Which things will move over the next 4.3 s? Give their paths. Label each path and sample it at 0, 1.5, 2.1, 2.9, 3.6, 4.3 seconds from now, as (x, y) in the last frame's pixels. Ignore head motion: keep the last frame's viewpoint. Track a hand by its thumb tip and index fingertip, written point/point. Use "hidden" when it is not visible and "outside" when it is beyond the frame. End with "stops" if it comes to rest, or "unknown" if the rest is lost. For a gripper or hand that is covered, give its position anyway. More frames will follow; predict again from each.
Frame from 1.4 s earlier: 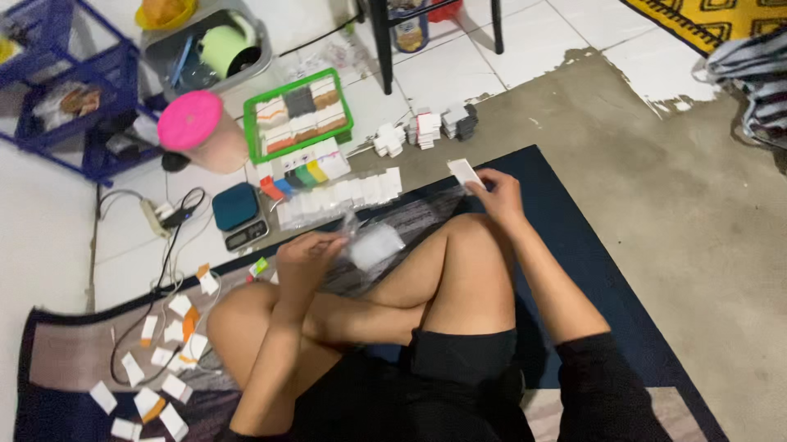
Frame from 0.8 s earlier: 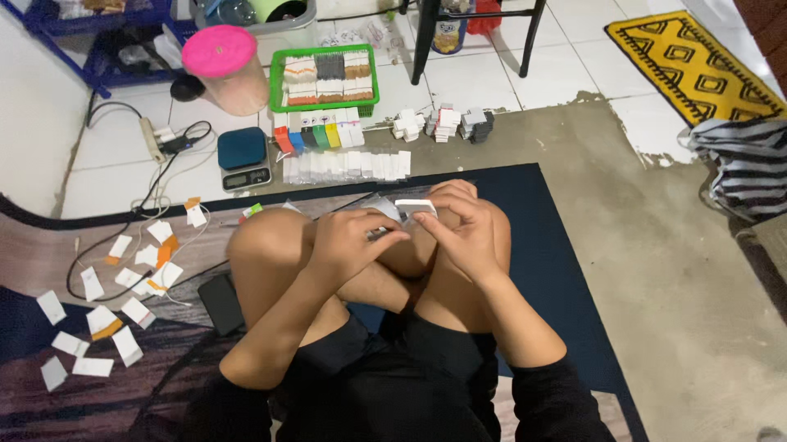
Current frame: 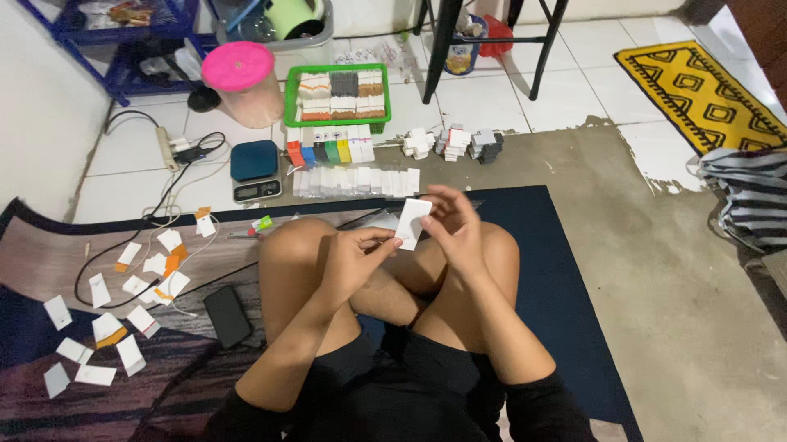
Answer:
white paper card stack: (412, 223) (417, 165) (416, 179) stops
small clear plastic bag: (407, 233) (415, 166) (415, 180) stops
small clear plastic bag: hidden hidden hidden (381, 203) (385, 194) (388, 166)
left hand: (396, 243)/(399, 235) (373, 153)/(369, 150) (355, 221)/(355, 225) (371, 210)/(373, 209) (378, 186)/(379, 192) (379, 154)/(378, 158)
right hand: (418, 219)/(428, 190) (414, 164)/(421, 162) (421, 193)/(427, 187) (394, 199)/(395, 202) (391, 190)/(394, 190) (399, 169)/(396, 171)

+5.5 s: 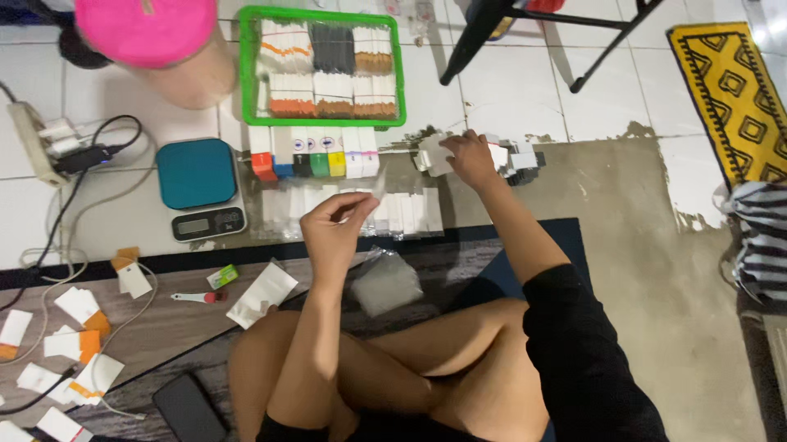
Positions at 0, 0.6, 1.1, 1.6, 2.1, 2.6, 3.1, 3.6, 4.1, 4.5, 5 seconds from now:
small clear plastic bag: (379, 187) (380, 183) (393, 200) (397, 210) (388, 226) (398, 212) (429, 210) stops
white paper card stack: (440, 152) (432, 150) (420, 197) (413, 193) (388, 228) (399, 219) (430, 207) stops
small clear plastic bag: hidden hidden hidden hidden hidden hidden hidden (377, 284) (383, 281) (383, 280) (403, 258)
left hand: (380, 203)/(370, 196) (383, 204)/(368, 196) (396, 221)/(385, 213) (392, 220)/(389, 210) (381, 211)/(381, 207) (387, 212)/(363, 182) (370, 207)/(358, 187) (367, 210)/(363, 198) (386, 229)/(379, 217) (388, 231)/(379, 219) (402, 268)/(405, 246)
right hand: (448, 157)/(443, 146) (437, 159)/(441, 151) (402, 203)/(415, 198) (393, 205)/(401, 199) (401, 212)/(398, 207) (396, 221)/(402, 227) (429, 224)/(432, 210) (382, 291)/(385, 284) (389, 286)/(392, 282) (388, 279)/(390, 281) (408, 252)/(410, 262)

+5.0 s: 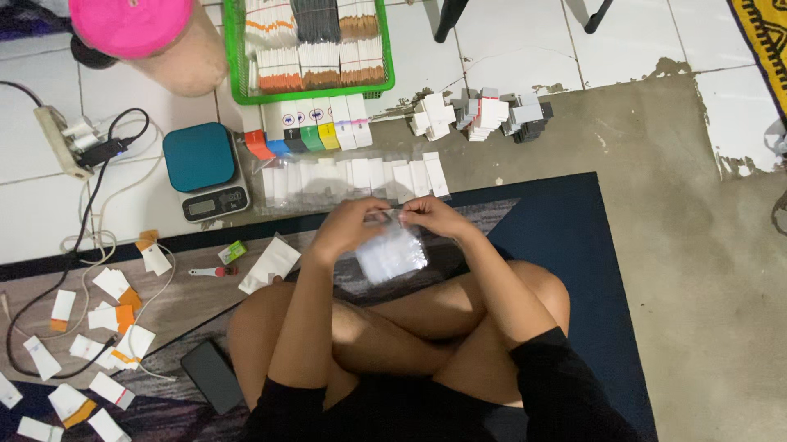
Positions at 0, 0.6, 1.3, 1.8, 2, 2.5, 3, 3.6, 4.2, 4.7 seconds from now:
small clear plastic bag: (391, 221) (401, 206) (400, 196) (391, 194) (391, 200) (389, 196) (363, 167) (343, 159) (359, 156) (372, 157)
white paper card stack: hidden hidden hidden hidden hidden hidden (429, 115) (424, 115) (466, 163) (463, 164)
left hand: (386, 229)/(390, 208) (395, 195)/(401, 198) (398, 187)/(394, 180) (384, 176)/(384, 174) (383, 179)/(379, 178) (382, 176)/(382, 174) (360, 162)/(356, 159) (340, 155)/(338, 153) (353, 162)/(350, 160) (365, 164)/(361, 163)
right hand: (399, 215)/(402, 225) (406, 186)/(402, 196) (406, 180)/(406, 182) (398, 192)/(398, 190) (395, 189)/(395, 195) (395, 193)/(394, 187) (437, 121)/(447, 110) (431, 124)/(441, 115) (481, 173)/(484, 169) (469, 177)/(477, 159)

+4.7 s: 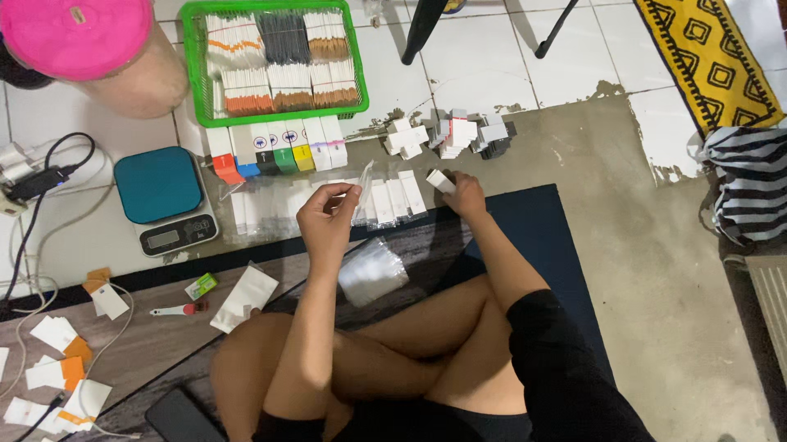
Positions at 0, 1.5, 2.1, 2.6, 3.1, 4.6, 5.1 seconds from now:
small clear plastic bag: (365, 183) (390, 197) (390, 207) (392, 213) (390, 215) (397, 185) (394, 192)
white paper card stack: (440, 182) (426, 163) (399, 190) (398, 182) (390, 215) (396, 189) (395, 197)
left hand: (359, 191)/(355, 189) (389, 202)/(379, 198) (393, 205)/(388, 201) (395, 208)/(389, 200) (381, 203)/(379, 198) (396, 210)/(390, 189) (385, 207)/(385, 203)
right hand: (446, 194)/(453, 177) (412, 175)/(416, 172) (396, 194)/(398, 189) (395, 196)/(397, 198) (395, 198)/(395, 193) (402, 188)/(397, 187) (401, 192)/(394, 191)

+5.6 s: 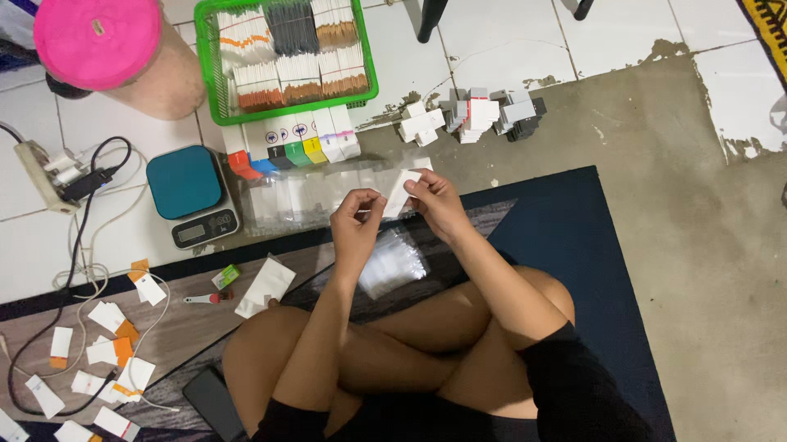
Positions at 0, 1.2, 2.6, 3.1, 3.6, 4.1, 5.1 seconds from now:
small clear plastic bag: (401, 192) (434, 181) (417, 178) stops
white paper card stack: (401, 194) (434, 179) (417, 175) stops
small clear plastic bag: hidden hidden hidden hidden (388, 258) (402, 282) (428, 325)
left hand: (380, 199)/(379, 197) (366, 197)/(360, 186) (375, 219)/(370, 220) (366, 266)/(365, 265) (382, 269)/(381, 273) (402, 303)/(399, 304) (409, 312)/(407, 309)
right hand: (406, 182)/(406, 180) (431, 181)/(438, 170) (413, 196)/(410, 181) (436, 205)/(433, 197) (399, 269)/(410, 234) (402, 291)/(401, 274) (448, 322)/(456, 327)

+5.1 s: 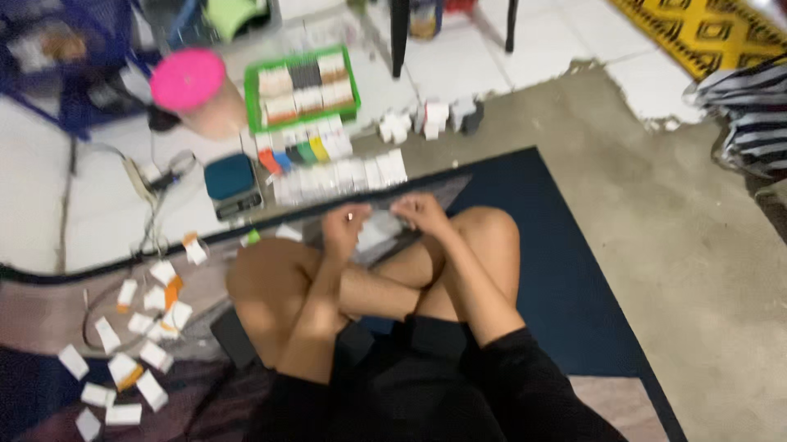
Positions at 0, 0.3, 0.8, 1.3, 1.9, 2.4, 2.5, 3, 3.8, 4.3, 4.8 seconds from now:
small clear plastic bag: (381, 217) (362, 185) (359, 178) (356, 162) (337, 149) (340, 148) (342, 153) (352, 159) stops
white paper card stack: hidden hidden hidden (373, 99) (384, 120) (359, 101) (354, 116) (362, 133) (339, 131) (344, 138) (343, 153)
left hand: (367, 208)/(368, 212) (351, 169)/(343, 194) (355, 171)/(351, 171) (345, 156)/(347, 159) (332, 146)/(332, 147) (335, 146)/(333, 146) (339, 151)/(337, 150) (348, 159)/(354, 157) (350, 161)/(341, 161) (348, 159)/(348, 161) (342, 159)/(345, 163)
right hand: (392, 210)/(400, 215) (377, 179)/(377, 179) (362, 179)/(363, 180) (377, 153)/(378, 151) (397, 125)/(389, 116) (363, 115)/(370, 112) (355, 131)/(364, 128) (366, 145)/(373, 143) (344, 144)/(347, 140) (344, 154)/(348, 151) (344, 145)/(342, 145)

